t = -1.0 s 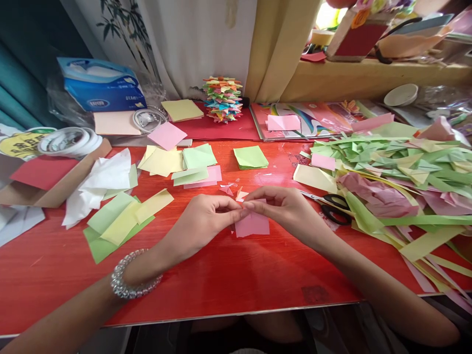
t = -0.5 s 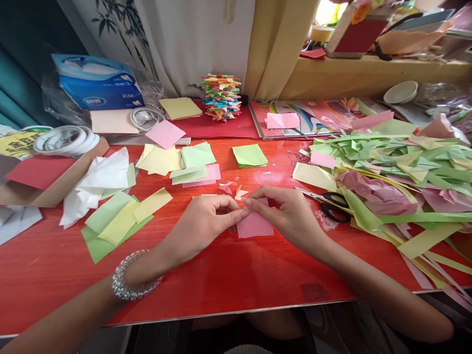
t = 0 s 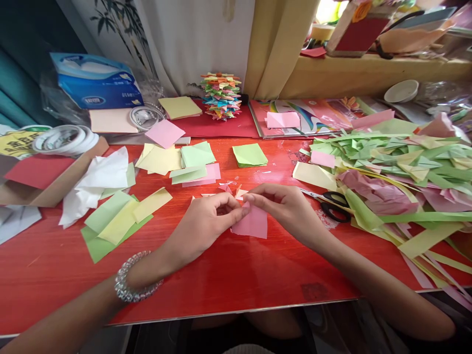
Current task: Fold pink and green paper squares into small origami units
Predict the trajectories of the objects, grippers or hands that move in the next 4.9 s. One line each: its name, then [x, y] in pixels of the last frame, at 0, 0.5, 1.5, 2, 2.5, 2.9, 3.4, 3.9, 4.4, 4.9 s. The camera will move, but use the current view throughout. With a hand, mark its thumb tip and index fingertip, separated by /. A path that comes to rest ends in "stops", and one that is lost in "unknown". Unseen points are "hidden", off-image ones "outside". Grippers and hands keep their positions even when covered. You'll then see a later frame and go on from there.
pink origami paper square: [251, 222] [251, 221] [240, 217] [241, 220] [238, 230] [251, 213] [248, 206] [248, 215] stops
left hand: [251, 207]/[241, 219] [251, 207]/[248, 218] [245, 201]/[243, 211] [243, 207]/[242, 214] [242, 210]/[239, 219] [246, 205]/[242, 205] [244, 198]/[241, 206] [245, 207]/[241, 215] stops
right hand: [247, 199]/[247, 208] [246, 200]/[250, 210] [245, 207]/[236, 201] [243, 212]/[235, 207] [239, 219]/[233, 194] [249, 195]/[248, 197] [253, 195]/[241, 193] [245, 210]/[243, 213] [247, 200]/[237, 212] [246, 205]/[237, 215]

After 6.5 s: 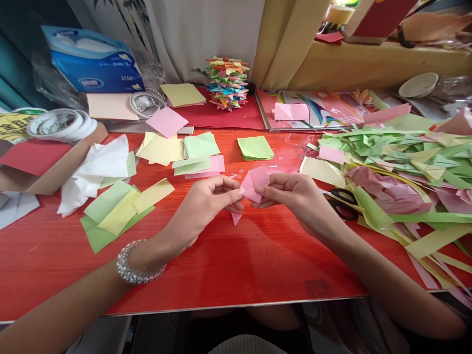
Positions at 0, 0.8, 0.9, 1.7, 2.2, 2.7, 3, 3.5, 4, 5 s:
pink origami paper square: [255, 184] [252, 191] [251, 193] [252, 195] [249, 196] [250, 201] [248, 200] [249, 205] [249, 206] [245, 194]
left hand: [248, 190]/[246, 193] [253, 196]/[249, 196] [251, 194]/[249, 194] [243, 186]/[247, 181] [245, 189]/[250, 184] [248, 186]/[254, 188] [248, 190]/[251, 191] [248, 192]/[248, 203] [249, 193]/[249, 206] [244, 186]/[242, 192]
right hand: [255, 189]/[251, 193] [253, 194]/[258, 200] [253, 194]/[255, 200] [262, 187]/[257, 184] [259, 190]/[253, 184] [262, 191]/[254, 193] [255, 190]/[246, 181] [251, 192]/[249, 200] [251, 193]/[250, 203] [250, 195]/[245, 198]

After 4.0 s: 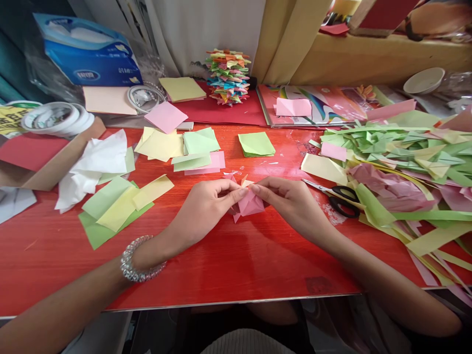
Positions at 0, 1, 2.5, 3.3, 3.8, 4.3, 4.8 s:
pink origami paper square: [250, 203] [246, 191] [249, 189] [245, 190] [239, 201] [244, 192] [244, 195]
left hand: [250, 189]/[250, 202] [244, 182]/[243, 189] [244, 186]/[249, 182] [248, 187]/[245, 177] [247, 186]/[256, 185] [248, 184]/[245, 194] [251, 188]/[245, 196]
right hand: [252, 189]/[251, 200] [251, 191]/[246, 195] [259, 185]/[253, 182] [249, 194]/[248, 204] [244, 205]/[247, 210] [251, 186]/[248, 193] [252, 190]/[247, 194]

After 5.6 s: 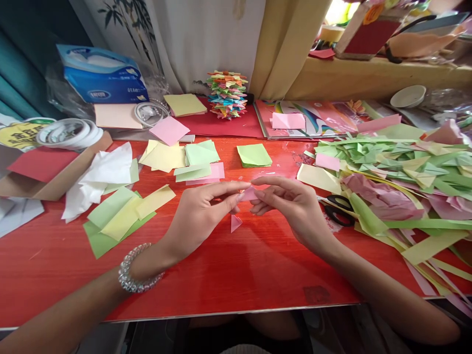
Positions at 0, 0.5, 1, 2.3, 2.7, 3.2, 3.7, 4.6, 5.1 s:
left hand: [240, 195]/[250, 185] [235, 196]/[250, 192] [245, 194]/[250, 188] [246, 194]/[245, 189] [245, 196]/[249, 196] [242, 200]/[251, 199] [242, 199]/[249, 198] [246, 192]/[247, 197] [248, 202]/[246, 203]
right hand: [259, 193]/[252, 183] [258, 192]/[251, 190] [251, 195]/[250, 200] [256, 193]/[251, 190] [256, 193]/[253, 192] [252, 195]/[248, 197] [251, 196]/[247, 198] [251, 195]/[248, 195] [249, 196]/[248, 203]

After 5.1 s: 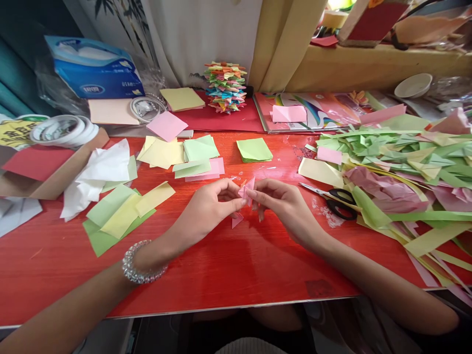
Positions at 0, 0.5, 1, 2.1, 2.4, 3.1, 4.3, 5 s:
pink origami paper square: [248, 192] [245, 193] [246, 192] [252, 183] [252, 186] [249, 191] [247, 192] [246, 194]
left hand: [249, 197]/[246, 198] [244, 187]/[247, 195] [246, 188]/[247, 193] [243, 187]/[243, 180] [242, 192]/[249, 184] [249, 191]/[250, 186] [248, 189]/[252, 193] [250, 192]/[250, 200]
right hand: [250, 191]/[249, 198] [244, 201]/[245, 214] [246, 200]/[245, 213] [251, 191]/[251, 194] [249, 194]/[249, 190] [258, 189]/[257, 185] [257, 191]/[254, 191] [256, 192]/[252, 194]

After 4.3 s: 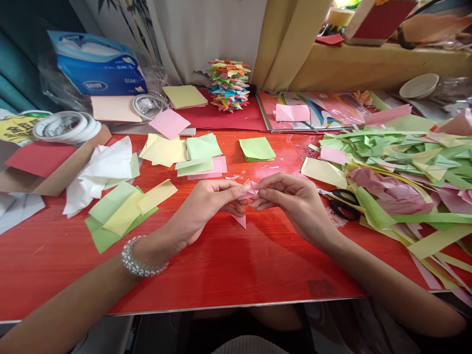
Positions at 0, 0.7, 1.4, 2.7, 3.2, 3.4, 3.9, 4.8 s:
left hand: [252, 187]/[255, 192] [253, 190]/[253, 199] [250, 193]/[250, 200] [254, 194]/[249, 204] [255, 201]/[252, 199] [257, 195]/[253, 195] [248, 188]/[246, 201] [251, 192]/[261, 184]
right hand: [261, 190]/[258, 190] [259, 191]/[255, 193] [254, 193]/[253, 198] [255, 190]/[251, 199] [254, 193]/[255, 198] [252, 195]/[252, 205] [245, 207]/[237, 210] [252, 200]/[245, 206]

